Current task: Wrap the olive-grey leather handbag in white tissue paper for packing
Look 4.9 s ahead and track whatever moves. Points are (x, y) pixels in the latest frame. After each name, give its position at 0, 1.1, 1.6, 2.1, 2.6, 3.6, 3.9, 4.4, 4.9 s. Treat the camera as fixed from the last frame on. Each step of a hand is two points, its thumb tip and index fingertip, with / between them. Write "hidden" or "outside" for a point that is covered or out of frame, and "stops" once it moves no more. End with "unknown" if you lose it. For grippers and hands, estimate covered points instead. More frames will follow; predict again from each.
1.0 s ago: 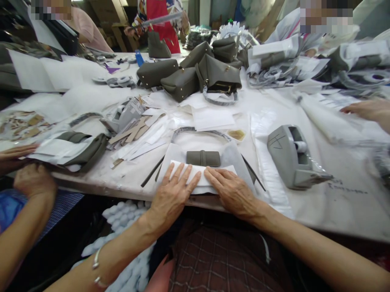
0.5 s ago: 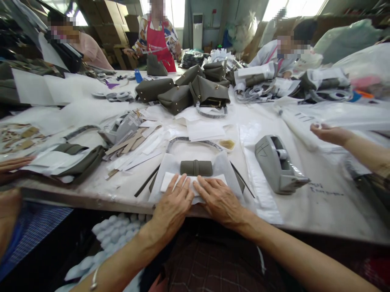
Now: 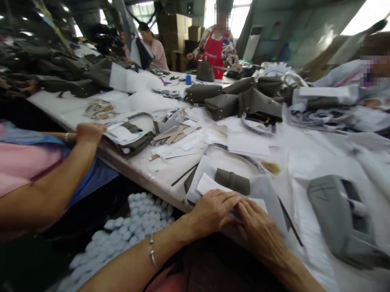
flat white foam pad: (230, 199) (235, 203) (228, 195) (230, 193) (229, 192) (229, 199) (230, 198) (231, 193) (229, 183)
white foam roll: hidden (130, 207) (119, 201) (222, 225) (219, 212) hidden hidden hidden hidden
left hand: (236, 218)/(243, 198) (133, 217)/(138, 213) (127, 197)/(122, 199) (174, 203)/(169, 196) (196, 202)/(186, 200) (222, 208)/(232, 199) (223, 217)/(235, 206) (226, 207)/(235, 200) (223, 201)/(241, 188)
right hand: (240, 216)/(232, 201) (239, 220)/(232, 197) (239, 216)/(233, 199) (237, 211)/(233, 197) (241, 234)/(236, 199) (244, 210)/(233, 196) (243, 215)/(234, 199) (239, 221)/(237, 198) (245, 200)/(240, 192)

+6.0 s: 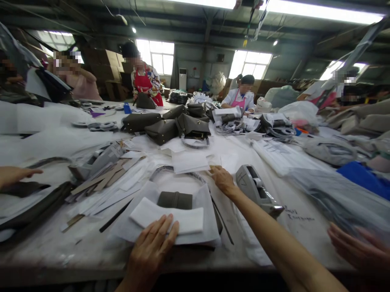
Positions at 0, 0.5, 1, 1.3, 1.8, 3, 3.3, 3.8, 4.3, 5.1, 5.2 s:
olive-grey handbag with tissue cover: (174, 210) (174, 207) (174, 211) (175, 210) (172, 211) (165, 207) (165, 207) (169, 208) (169, 209) (171, 206) (172, 204)
flat white foam pad: (168, 219) (167, 216) (170, 219) (171, 220) (170, 221) (153, 214) (158, 212) (167, 217) stops
long white tissue strip: hidden (242, 207) (241, 204) (230, 263) (194, 248) (191, 241) (190, 239) (208, 267) (208, 267) (190, 186) (193, 188)
left hand: (166, 238)/(178, 223) (167, 235)/(180, 221) (170, 237)/(181, 224) (170, 237)/(181, 225) (171, 238)/(180, 226) (149, 233)/(159, 218) (158, 228)/(168, 215) (167, 237)/(181, 222) (182, 248)/(180, 231) (195, 210)/(190, 211) (195, 211)/(190, 211)
right hand: (214, 175)/(210, 169) (241, 213)/(238, 208) (246, 214)/(246, 215) outside (193, 188)/(190, 187) unknown

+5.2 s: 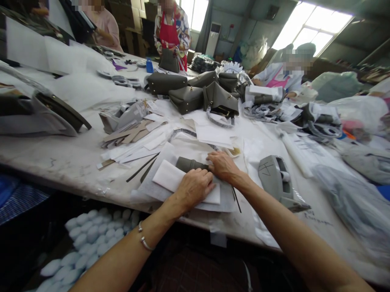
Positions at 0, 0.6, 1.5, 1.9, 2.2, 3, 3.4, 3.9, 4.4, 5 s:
long white tissue strip: (210, 164) (216, 174) (213, 190) (213, 182) (214, 187) (216, 221) (217, 226) (209, 230) (216, 233) (217, 214)
left hand: (213, 184)/(209, 184) (213, 183)/(208, 175) (206, 190)/(211, 196) (207, 190)/(210, 196) (214, 192)/(215, 194) (224, 207)/(215, 201) (217, 217)/(219, 211) (211, 208)/(218, 204) (208, 211)/(219, 205) (209, 202)/(218, 202)
right hand: (211, 165)/(207, 162) (226, 180)/(223, 181) (217, 204)/(214, 204) (219, 170)/(215, 173) (210, 168)/(215, 172) (229, 250)/(217, 240) (228, 235)/(218, 228) (226, 250)/(215, 248) (232, 251)/(225, 254) (228, 187)/(217, 186)

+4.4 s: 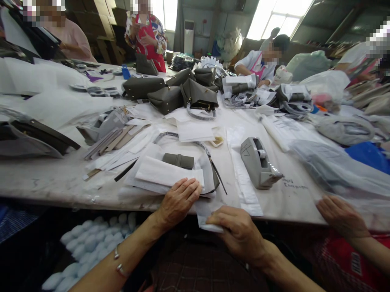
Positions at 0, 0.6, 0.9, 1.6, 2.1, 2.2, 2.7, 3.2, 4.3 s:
long white tissue strip: (206, 216) (201, 193) (202, 187) (198, 174) stops
left hand: (194, 197)/(203, 189) (192, 188)/(200, 186) (192, 186)/(199, 186) (197, 179)/(197, 176) (207, 191)/(203, 183) (207, 191)/(203, 183) (204, 192)/(203, 184) stops
right hand: (214, 224)/(207, 228) (204, 171)/(197, 173) (204, 200)/(197, 178) (200, 173)/(202, 176) (197, 172)/(201, 172) (196, 169)/(201, 168) (197, 165)/(203, 163) (289, 165)/(291, 168) (277, 190)/(280, 194)

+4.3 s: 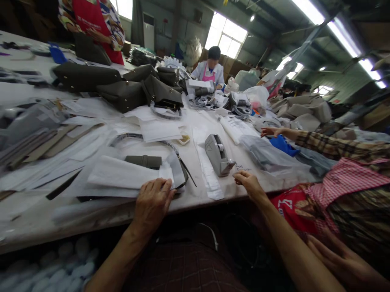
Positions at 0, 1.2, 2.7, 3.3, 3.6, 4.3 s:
piece of clear tape: (236, 170) (160, 166) (167, 170) hidden hidden hidden
left hand: (173, 189)/(173, 181) (167, 191)/(175, 183) (175, 192)/(173, 185) (175, 192)/(173, 183) (174, 190)/(173, 182) (109, 181)/(107, 174)
right hand: (233, 175)/(235, 178) (156, 160)/(154, 167) (167, 172)/(167, 173) (170, 173)/(161, 171) (171, 169)/(160, 166) (160, 189)/(156, 178)

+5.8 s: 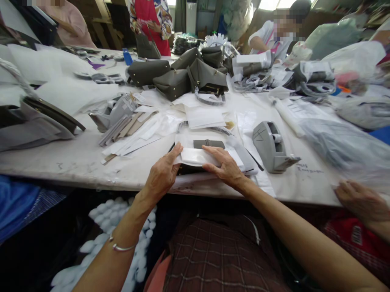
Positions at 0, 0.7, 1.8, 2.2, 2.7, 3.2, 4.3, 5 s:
left hand: (180, 164)/(183, 146) (167, 161)/(177, 154) (182, 171)/(190, 166) (184, 173)/(190, 167) (182, 177)/(190, 167) (182, 173)/(190, 166) (178, 173)/(188, 165) (185, 172)/(194, 159)
right hand: (203, 164)/(202, 147) (196, 174)/(196, 153) (197, 172)/(192, 159) (199, 168)/(193, 159) (199, 170)/(192, 159) (197, 172)/(192, 161) (197, 170)/(192, 161) (201, 169)/(195, 154)

